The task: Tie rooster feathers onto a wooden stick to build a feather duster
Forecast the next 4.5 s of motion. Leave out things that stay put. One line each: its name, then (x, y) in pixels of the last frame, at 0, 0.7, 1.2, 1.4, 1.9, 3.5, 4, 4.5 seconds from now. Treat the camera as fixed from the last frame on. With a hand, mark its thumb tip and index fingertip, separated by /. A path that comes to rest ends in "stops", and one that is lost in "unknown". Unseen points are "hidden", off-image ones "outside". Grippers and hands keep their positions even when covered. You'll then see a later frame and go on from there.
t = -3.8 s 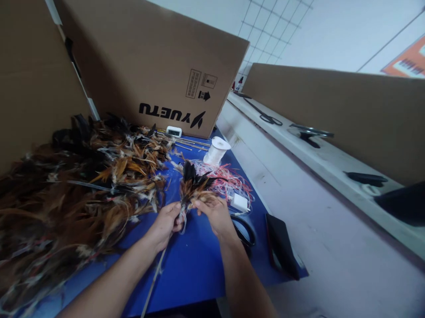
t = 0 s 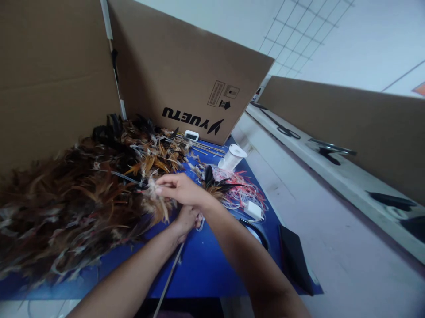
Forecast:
feather duster on wooden stick: (199, 212) (205, 209) (204, 209) (204, 209) (205, 210) (199, 198) (197, 201) (195, 206)
tan feather tuft: (157, 198) (207, 199) (209, 204) (208, 205) (209, 206) hidden hidden hidden
left hand: (202, 203)/(205, 206) (212, 206)/(206, 214) (212, 208)/(207, 211) (211, 208)/(207, 208) (213, 208)/(206, 214) (202, 199)/(199, 206) (200, 197)/(200, 207) (201, 198)/(196, 205)
right hand: (155, 191)/(153, 190) (206, 191)/(203, 195) (207, 199)/(206, 203) (205, 199)/(203, 203) (206, 201)/(205, 206) (201, 209)/(195, 207) (146, 195)/(143, 195) (159, 177)/(161, 180)

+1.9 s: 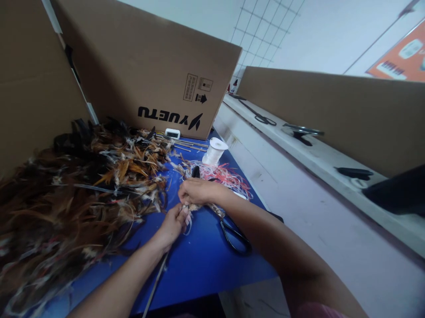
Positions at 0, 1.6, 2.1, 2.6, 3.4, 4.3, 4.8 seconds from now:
feather duster on wooden stick: (187, 210) (178, 199) (179, 202) (177, 208) (181, 204) (186, 206) (188, 207)
brown feather tuft: hidden hidden hidden (132, 201) (198, 200) (200, 203) (201, 204)
left hand: (194, 207)/(189, 214) (183, 200)/(181, 207) (181, 198)/(183, 208) (182, 199)/(178, 206) (185, 201)/(182, 208) (189, 205)/(187, 213) (191, 206)/(188, 213)
right hand: (188, 200)/(187, 206) (180, 211)/(174, 210) (121, 206)/(118, 205) (129, 185)/(133, 187) (199, 202)/(194, 202) (196, 207)/(192, 208) (196, 209)/(192, 211)

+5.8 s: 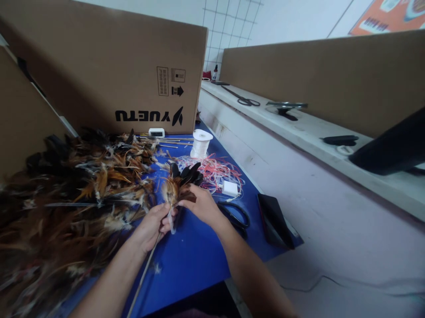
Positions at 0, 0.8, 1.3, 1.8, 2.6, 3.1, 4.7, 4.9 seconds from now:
feather duster on wooden stick: (171, 205) (163, 201) hidden hidden (164, 208) (163, 201) stops
orange-brown feather tuft: hidden hidden hidden (102, 213) (125, 178) (188, 198) (178, 192) (178, 192)
left hand: (173, 203)/(174, 213) (167, 199)/(166, 207) unknown
right hand: (181, 202)/(180, 194) (196, 185)/(195, 183) (113, 231)/(112, 236) (119, 214)/(118, 214) (115, 187)/(120, 189) (182, 206)/(183, 204) (174, 199)/(171, 198) (174, 199)/(171, 198)

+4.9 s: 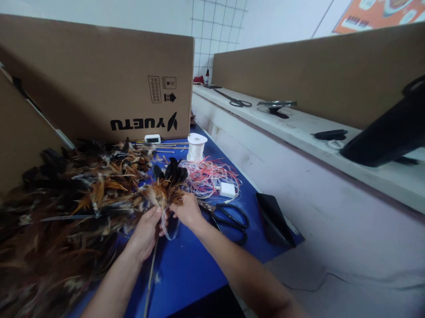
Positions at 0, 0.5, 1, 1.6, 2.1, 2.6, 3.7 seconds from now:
right hand: (172, 205)/(169, 204) (172, 205)/(168, 201) (172, 205)/(170, 202) (168, 212)/(170, 207) (167, 207)/(173, 210) (169, 210)/(171, 208) (136, 212)/(137, 216)

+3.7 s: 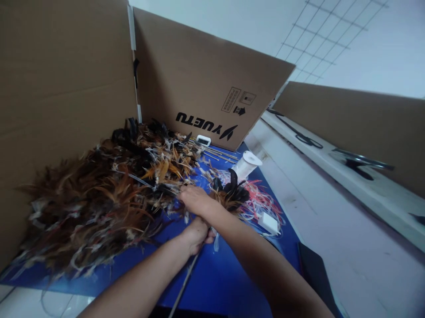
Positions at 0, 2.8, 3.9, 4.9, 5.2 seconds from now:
tan feather tuft: hidden (164, 211) (222, 213) stops
right hand: (184, 199)/(182, 202) (165, 209)/(163, 209) (220, 205)/(213, 208) stops

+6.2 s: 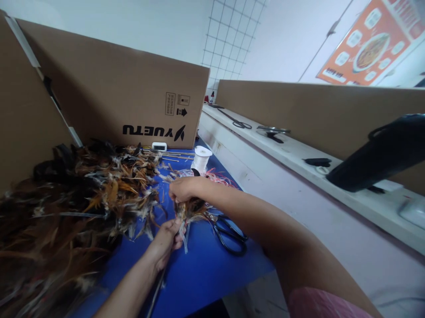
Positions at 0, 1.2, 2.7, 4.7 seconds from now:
feather duster on wooden stick: (182, 218) (173, 220) (180, 226) (169, 213)
left hand: (185, 216)/(183, 229) (173, 217)/(179, 235) (179, 223)/(185, 240) (173, 215)/(174, 230)

